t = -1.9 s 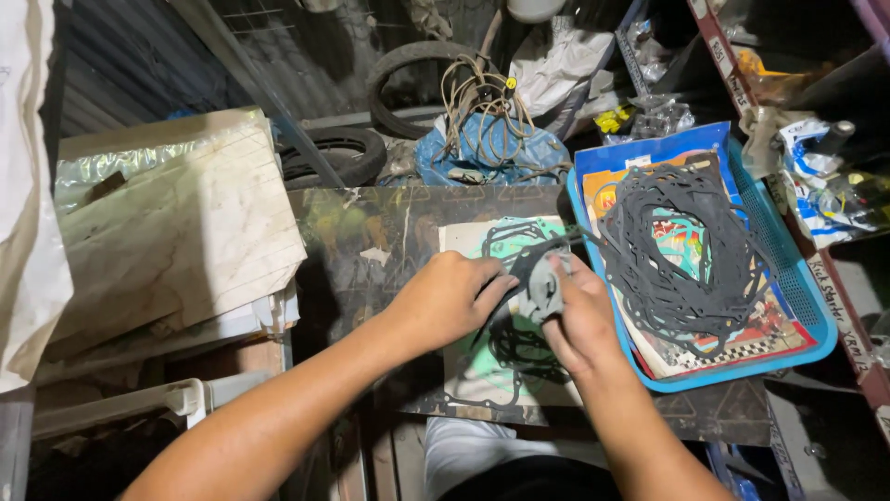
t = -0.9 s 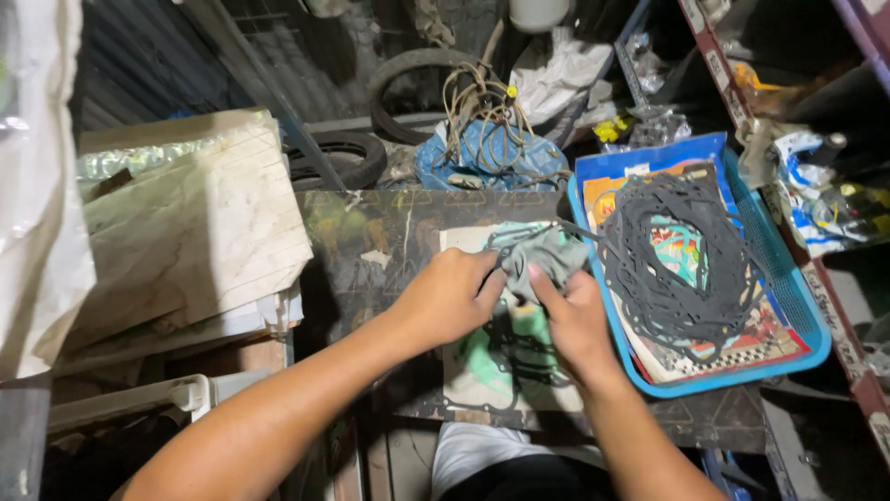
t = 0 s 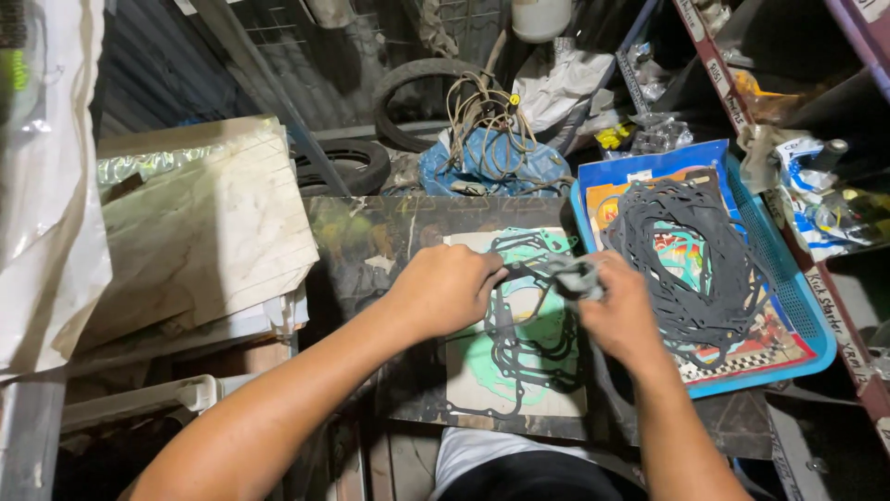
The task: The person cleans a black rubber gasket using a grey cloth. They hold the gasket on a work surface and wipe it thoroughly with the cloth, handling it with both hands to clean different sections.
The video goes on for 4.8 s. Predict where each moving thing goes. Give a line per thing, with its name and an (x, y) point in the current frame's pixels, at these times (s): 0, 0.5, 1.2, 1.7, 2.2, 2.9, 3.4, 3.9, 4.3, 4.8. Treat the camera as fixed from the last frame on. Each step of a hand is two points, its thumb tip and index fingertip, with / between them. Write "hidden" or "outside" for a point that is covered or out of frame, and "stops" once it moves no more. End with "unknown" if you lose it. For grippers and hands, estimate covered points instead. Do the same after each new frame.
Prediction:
grey cloth: (576, 276) (556, 272) (591, 244) (602, 249) (607, 253) (540, 266) (535, 275) (552, 271) (555, 269) (575, 268)
black rubber gasket: (526, 299) (516, 297) (473, 307) (476, 301) (473, 292) (476, 306) (458, 301) (469, 291) stops
left hand: (491, 276)/(484, 283) (496, 260)/(495, 264) (484, 255)/(480, 269) (480, 247)/(480, 262) (472, 234)/(471, 251) (492, 248)/(494, 251) (477, 239)/(478, 244) (483, 240)/(482, 245) (477, 237)/(478, 244) (476, 233)/(479, 238)
right hand: (585, 295)/(572, 277) (537, 290)/(535, 276) (565, 252)/(563, 249) (576, 267)/(576, 250) (583, 266)/(583, 259) (524, 285)/(520, 273) (524, 292)/(524, 289) (542, 290)/(540, 286) (547, 291)/(544, 285) (554, 278)/(557, 276)

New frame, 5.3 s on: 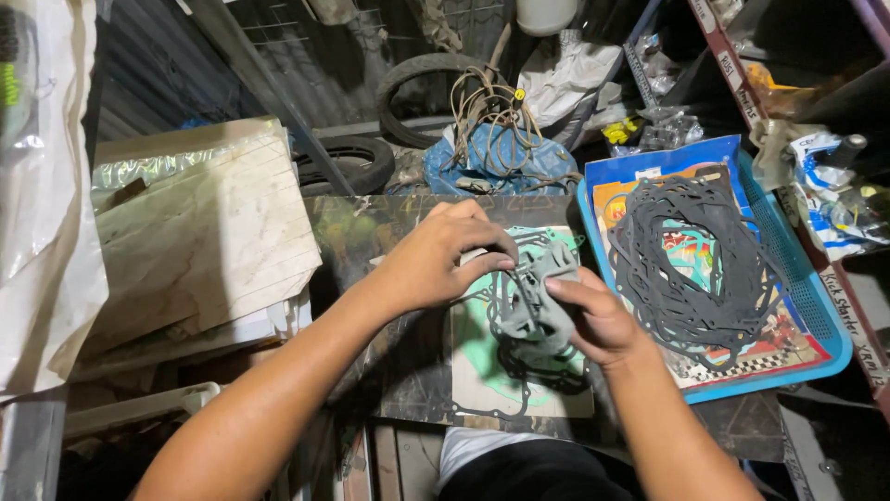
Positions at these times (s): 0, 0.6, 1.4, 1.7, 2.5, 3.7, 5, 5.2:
grey cloth: (538, 303) (600, 265) (561, 260) (543, 275) (540, 263) (563, 260) (528, 277) (535, 289)
left hand: (510, 263)/(511, 258) (472, 249)/(468, 244) (511, 265)/(505, 272) (506, 274)/(505, 270) (508, 265)/(498, 270) (495, 255)/(487, 260) (505, 261)/(500, 271) (502, 256)/(496, 267)
right hand: (554, 286)/(536, 276) (581, 277)/(577, 260) (610, 247)/(562, 231) (528, 280)/(535, 296) (524, 273)/(529, 276) (563, 243)/(582, 214) (527, 268)/(520, 261) (533, 285)/(529, 282)

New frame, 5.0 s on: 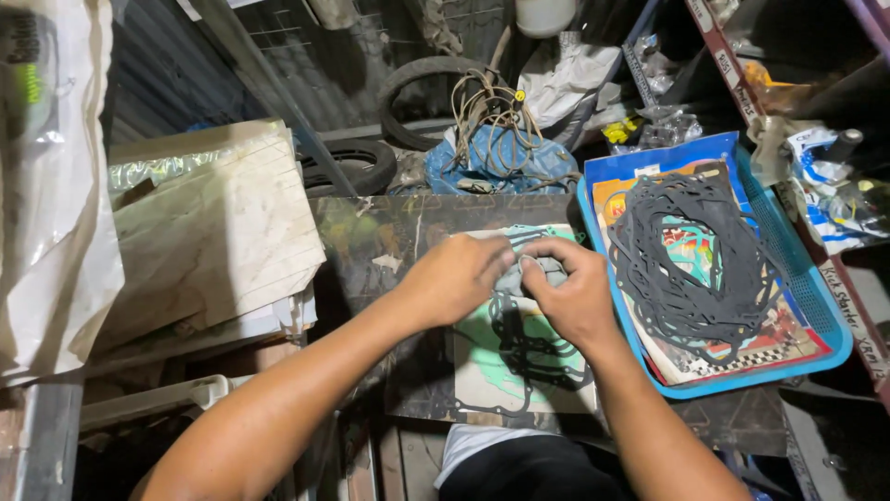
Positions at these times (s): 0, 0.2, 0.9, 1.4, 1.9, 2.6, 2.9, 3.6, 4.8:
grey cloth: (528, 276) (535, 288) (543, 306) (553, 269) (544, 304) (532, 295) (569, 294) (586, 268) (527, 292)
black rubber gasket: (512, 299) (503, 298) (508, 294) (514, 301) (513, 296) (512, 303) (511, 297) (499, 315) (501, 308)
left hand: (506, 260)/(501, 270) (503, 255)/(496, 266) (498, 269)/(497, 235) (501, 283)/(497, 278) (496, 286)/(493, 281) (502, 288)/(501, 282) (496, 281)/(494, 277) (489, 264)/(486, 275) (494, 286)/(496, 283)
right hand: (527, 267)/(521, 260) (533, 284)/(530, 280) (541, 302)/(533, 296) (555, 269)/(554, 232) (550, 303)/(542, 298) (528, 295)/(519, 283) (557, 296)/(552, 287) (573, 270)/(571, 252) (522, 289)/(517, 275)

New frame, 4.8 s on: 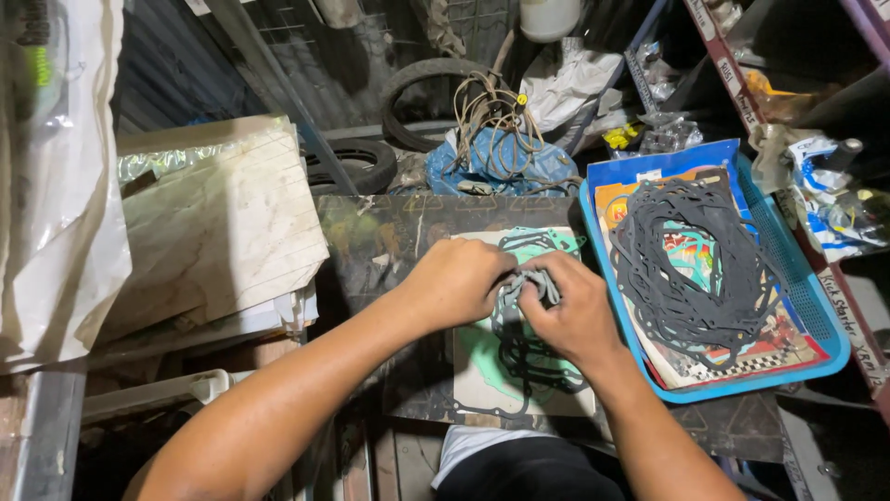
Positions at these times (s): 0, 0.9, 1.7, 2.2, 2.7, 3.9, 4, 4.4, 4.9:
grey cloth: (530, 288) (555, 274) (593, 245) (524, 290) (556, 287) (544, 285) (542, 292) (551, 288) (559, 272)
black rubber gasket: (503, 303) (480, 288) (489, 284) (477, 289) (465, 285) (480, 276) (481, 282) (478, 276) (471, 286)
left hand: (497, 281)/(499, 279) (496, 254)/(496, 251) (501, 252)/(486, 259) (505, 264)/(498, 265) (484, 218)/(479, 233) (498, 233)/(500, 236) (503, 240)/(505, 246) (492, 230)/(493, 235) (479, 220)/(474, 227)
right hand: (525, 285)/(521, 271) (546, 280)/(543, 266) (628, 240)/(616, 214) (525, 286)/(517, 269) (562, 282)/(553, 278) (553, 277)/(548, 271) (552, 280)/(545, 276) (552, 277)/(548, 274) (550, 265)/(549, 262)

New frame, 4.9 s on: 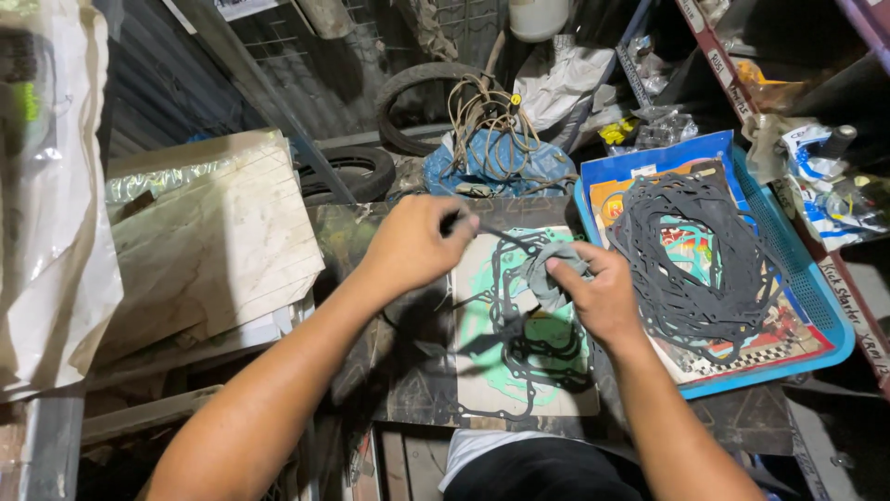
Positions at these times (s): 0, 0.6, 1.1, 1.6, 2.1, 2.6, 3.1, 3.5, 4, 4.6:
grey cloth: (553, 274) (522, 295) (536, 264) (553, 285) (534, 282) (527, 270) (541, 289) (547, 312) (618, 322) (729, 331)
black rubber gasket: (466, 292) (479, 294) (488, 290) (492, 280) (503, 289) (497, 285) (471, 285) (508, 284) (561, 275) (679, 236)
left hand: (471, 226)/(467, 233) (493, 278)/(493, 275) (489, 264)/(490, 264) (489, 254)/(488, 261) (506, 274)/(500, 275) (503, 264)/(495, 266) (470, 234)/(470, 242) (501, 256)/(501, 256) (521, 295)/(515, 254) (621, 279)/(609, 277)
right hand: (544, 268)/(543, 265) (525, 284)/(516, 286) (532, 266)/(526, 268) (561, 264)/(544, 265) (528, 273)/(517, 273) (526, 260)/(514, 263) (557, 273)/(546, 268) (544, 272)/(535, 256) (612, 281)/(608, 263) (739, 292)/(752, 265)

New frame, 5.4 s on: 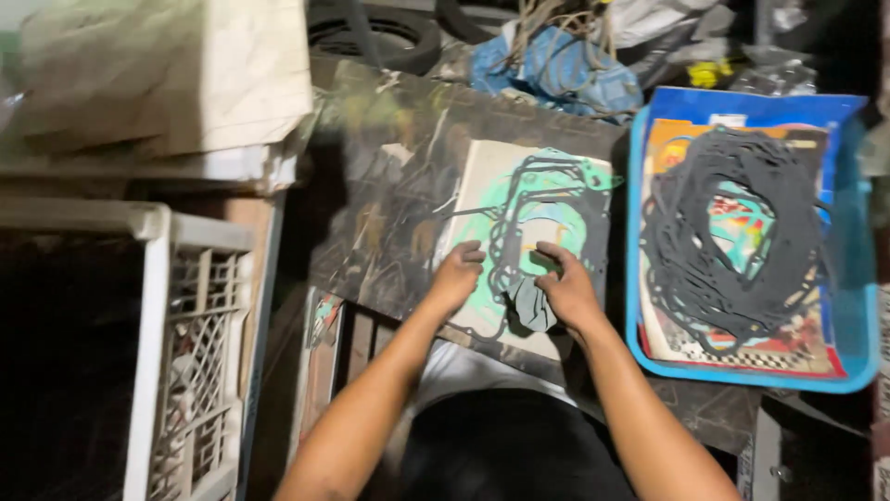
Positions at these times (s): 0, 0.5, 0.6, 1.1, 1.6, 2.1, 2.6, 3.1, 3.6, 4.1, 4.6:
grey cloth: (533, 302) (499, 302) (498, 303) (499, 306) (497, 306) (495, 299) (504, 265) (480, 193) (483, 199) (506, 195) (480, 220)
black rubber gasket: (553, 257) (529, 253) (525, 256) (519, 261) (517, 263) (510, 256) (512, 212) (514, 213) (490, 219) (466, 238) (483, 223)
left hand: (479, 270)/(474, 245) (480, 274)/(475, 260) (483, 274)/(485, 263) (482, 270)/(476, 270) (479, 277)/(478, 272) (459, 267)/(456, 260) (457, 217)/(471, 221) (447, 209)/(442, 234) (431, 211)/(432, 225) (432, 217)/(438, 228) (427, 227)/(439, 230)
right hand: (541, 284)/(539, 246) (503, 285)/(503, 258) (496, 286)/(495, 261) (496, 267)/(490, 263) (490, 265)/(495, 268) (496, 254)/(496, 258) (533, 195)/(524, 190) (496, 188)/(483, 194) (491, 193)/(488, 190) (514, 184)/(510, 179) (478, 204)/(477, 199)

